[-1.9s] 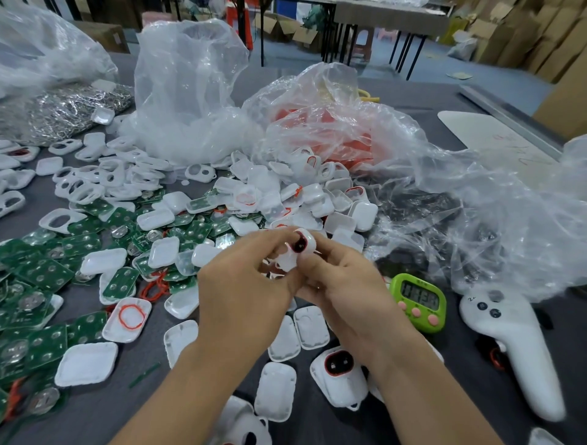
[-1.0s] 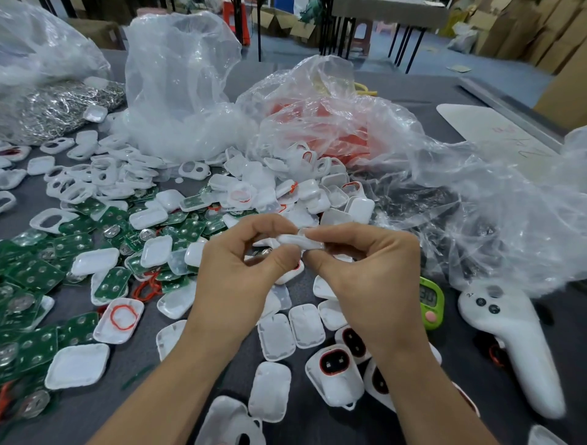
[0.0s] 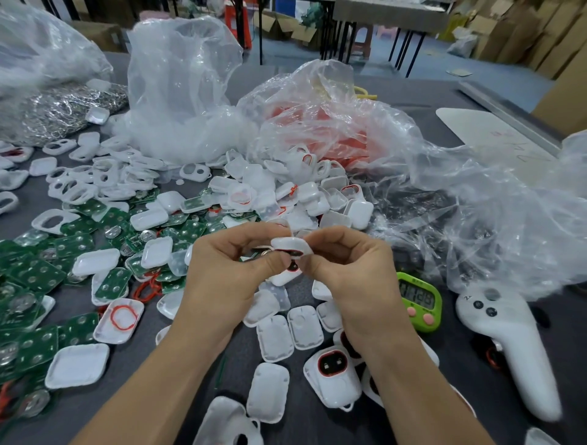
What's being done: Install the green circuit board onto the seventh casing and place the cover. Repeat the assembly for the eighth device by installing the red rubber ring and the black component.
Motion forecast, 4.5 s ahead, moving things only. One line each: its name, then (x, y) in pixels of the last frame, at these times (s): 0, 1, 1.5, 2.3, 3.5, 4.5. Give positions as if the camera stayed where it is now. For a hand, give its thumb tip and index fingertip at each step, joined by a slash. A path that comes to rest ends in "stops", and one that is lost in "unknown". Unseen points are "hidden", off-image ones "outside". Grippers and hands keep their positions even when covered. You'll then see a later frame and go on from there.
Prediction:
white assembled device with black and red face: (291, 248) (283, 261) (294, 257) (381, 362) stops
left hand: (298, 259)/(287, 233) (289, 253)/(288, 241) (299, 254)/(296, 240) (274, 253)/(251, 217) (244, 257)/(263, 237) (214, 244)/(229, 217)
right hand: (291, 261)/(299, 243) (288, 276)/(281, 251) (294, 270)/(291, 253) (349, 260)/(333, 254) (312, 368)/(298, 345) (311, 276)/(322, 216)

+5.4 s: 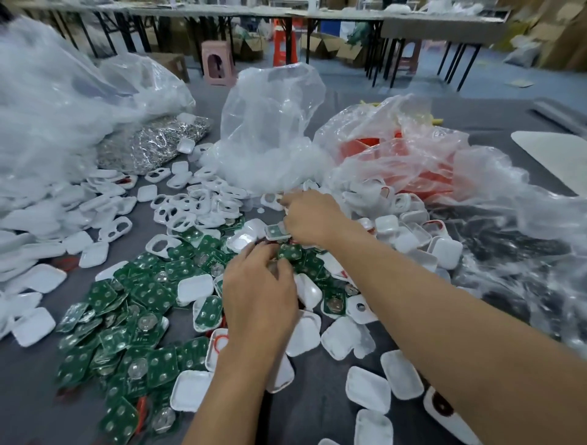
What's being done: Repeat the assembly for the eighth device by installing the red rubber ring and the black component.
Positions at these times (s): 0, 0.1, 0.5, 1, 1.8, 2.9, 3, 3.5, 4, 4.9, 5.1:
white front casing with two holes: (273, 201) (273, 201) (268, 200) (301, 228) (371, 308) (415, 329) (419, 332) (416, 354) (405, 365) (353, 274) (280, 258)
red rubber ring: hidden hidden hidden hidden (476, 326) (455, 323) (452, 333) (442, 353) (432, 365) (303, 267) (284, 253)
left hand: (279, 257)/(282, 246) (274, 257)/(272, 239) (272, 257)/(270, 235) (304, 242)/(303, 232) (369, 290)/(377, 284) (405, 308)/(420, 295) (409, 308)/(424, 299) (401, 324)/(410, 354) (401, 337)/(414, 358) (342, 275)/(351, 257) (277, 254)/(273, 247)
right hand: (292, 217)/(285, 210) (302, 220)/(295, 218) (282, 205)/(281, 201) (325, 226)/(326, 250) (470, 312)/(466, 319) (421, 315)/(428, 299) (415, 314)/(420, 292) (411, 351)/(419, 335) (403, 376)/(397, 335) (423, 288)/(427, 289) (423, 293)/(420, 292)

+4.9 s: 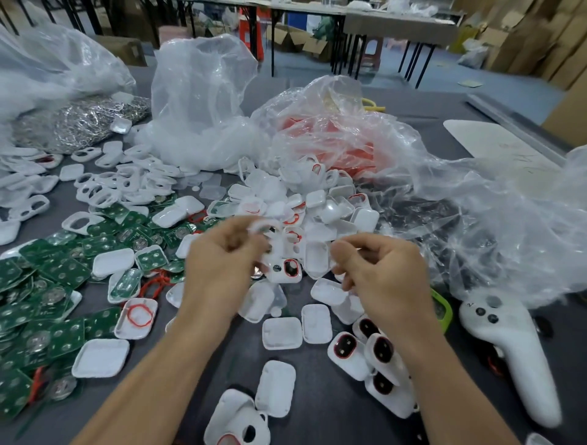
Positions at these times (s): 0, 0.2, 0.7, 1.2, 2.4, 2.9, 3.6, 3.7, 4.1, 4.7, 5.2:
white front casing with two holes: (266, 235) (201, 225) (198, 219) (254, 237) (244, 233) (253, 240) (255, 241) (256, 241) (261, 245) (295, 262) (302, 264)
red rubber ring: (215, 229) (199, 217) (196, 210) (254, 229) (244, 225) (253, 231) (256, 233) (256, 233) (263, 237) (298, 252) (303, 256)
black oval component: hidden hidden hidden hidden hidden hidden hidden hidden hidden (314, 240) (305, 259)
left hand: (262, 240)/(267, 221) (201, 224)/(195, 216) (208, 218)/(209, 212) (262, 241)/(270, 223) (250, 235)/(260, 223) (258, 242)/(270, 228) (257, 244)/(269, 234) (258, 243)/(270, 233) (267, 247)/(280, 233) (303, 259)/(306, 250) (301, 270)/(306, 247)
right hand: (330, 247)/(334, 247) (335, 252)/(328, 251) (269, 265)/(248, 256) (383, 285)/(382, 285) (402, 243)/(391, 226) (435, 219)/(420, 222) (431, 215)/(430, 219) (437, 209)/(432, 211) (443, 194)/(450, 178) (318, 244)/(315, 235) (310, 253)/(312, 242)

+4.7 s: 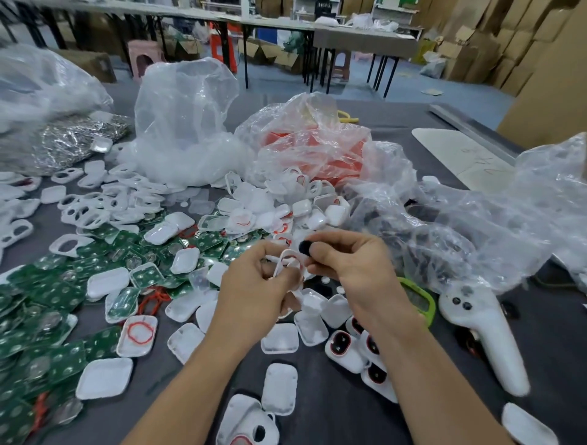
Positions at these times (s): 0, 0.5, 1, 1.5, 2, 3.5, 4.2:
white front casing with two holes: (289, 269) (295, 271) (299, 273) (298, 261) (300, 261) (290, 256) (297, 260)
red rubber ring: (291, 260) (296, 263) (298, 260) (300, 257) (303, 254) hidden hidden
black oval component: (305, 248) (298, 265) (294, 266) (298, 261) (303, 256) (288, 249) (295, 252)
left hand: (296, 266)/(299, 257) (294, 277)/(298, 254) (298, 272)/(297, 265) (291, 268)/(299, 249) (295, 258)/(299, 243) (280, 245)/(300, 235) (288, 246)/(307, 236)
right hand: (308, 251)/(306, 243) (302, 260)/(304, 250) (298, 258)/(310, 258) (284, 258)/(278, 270) (299, 259)/(288, 264) (366, 280)/(357, 279) (353, 276)/(355, 279)

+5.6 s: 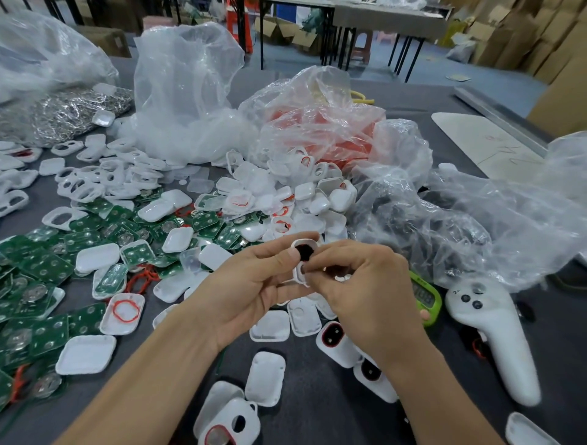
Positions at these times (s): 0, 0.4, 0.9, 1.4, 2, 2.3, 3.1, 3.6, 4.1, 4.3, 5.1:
white front casing with two holes: (305, 260) (304, 256) (314, 261) (310, 266) (308, 268) (309, 272) (308, 262) (307, 264) (307, 257) (304, 255) (307, 276)
black oval component: (305, 251) (301, 245) (312, 254) (311, 257) (309, 258) (311, 263) (307, 253) (307, 255) (305, 252) (302, 247) (312, 262)
small white round button: hidden (323, 255) (317, 266) (311, 277) (308, 278) (309, 283) hidden hidden hidden hidden hidden
left hand: (300, 251)/(318, 236) (299, 246)/(315, 231) (316, 262)/(323, 233) (307, 255)/(324, 240) (307, 254)/(326, 242) (310, 258)/(328, 246) (304, 250)/(323, 238) (307, 251)/(320, 236) (305, 254)/(316, 231) (302, 247)/(314, 229) (307, 258)/(323, 264)
right hand: (305, 275)/(301, 270) (323, 255)/(329, 250) (319, 247)/(326, 259) (311, 273)/(312, 276) (313, 269)/(306, 271) (316, 275)/(316, 283) (317, 272)/(312, 267) (314, 275)/(306, 271) (300, 271)/(299, 269) (310, 260)/(316, 261) (306, 275)/(304, 276)

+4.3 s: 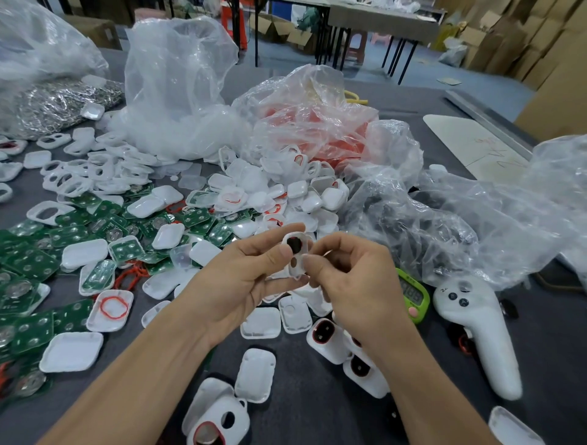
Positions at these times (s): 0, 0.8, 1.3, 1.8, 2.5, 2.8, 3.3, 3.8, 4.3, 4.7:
white front casing with two holes: (296, 253) (299, 274) (309, 271) (307, 273) (303, 272) (300, 273) (297, 274) (297, 274) (303, 271) (308, 270)
black oval component: (293, 245) (303, 260) (312, 263) (312, 268) (306, 265) (304, 265) (300, 267) (299, 266) (307, 262) (311, 263)
left hand: (294, 245)/(306, 227) (299, 256)/(315, 262) (304, 255)/(316, 263) (295, 287)/(321, 268) (294, 281)/(318, 266) (299, 282)/(319, 266) (297, 284)/(315, 266) (300, 286)/(316, 267) (299, 275)/(321, 267) (297, 283)/(324, 270)
right hand: (301, 258)/(308, 259) (298, 272)/(296, 273) (298, 274)/(310, 242) (302, 277)/(298, 260) (306, 255)/(315, 264) (306, 258)/(313, 267) (302, 262)/(306, 268) (300, 259)/(304, 264) (306, 255)/(311, 261) (310, 254)/(316, 258)

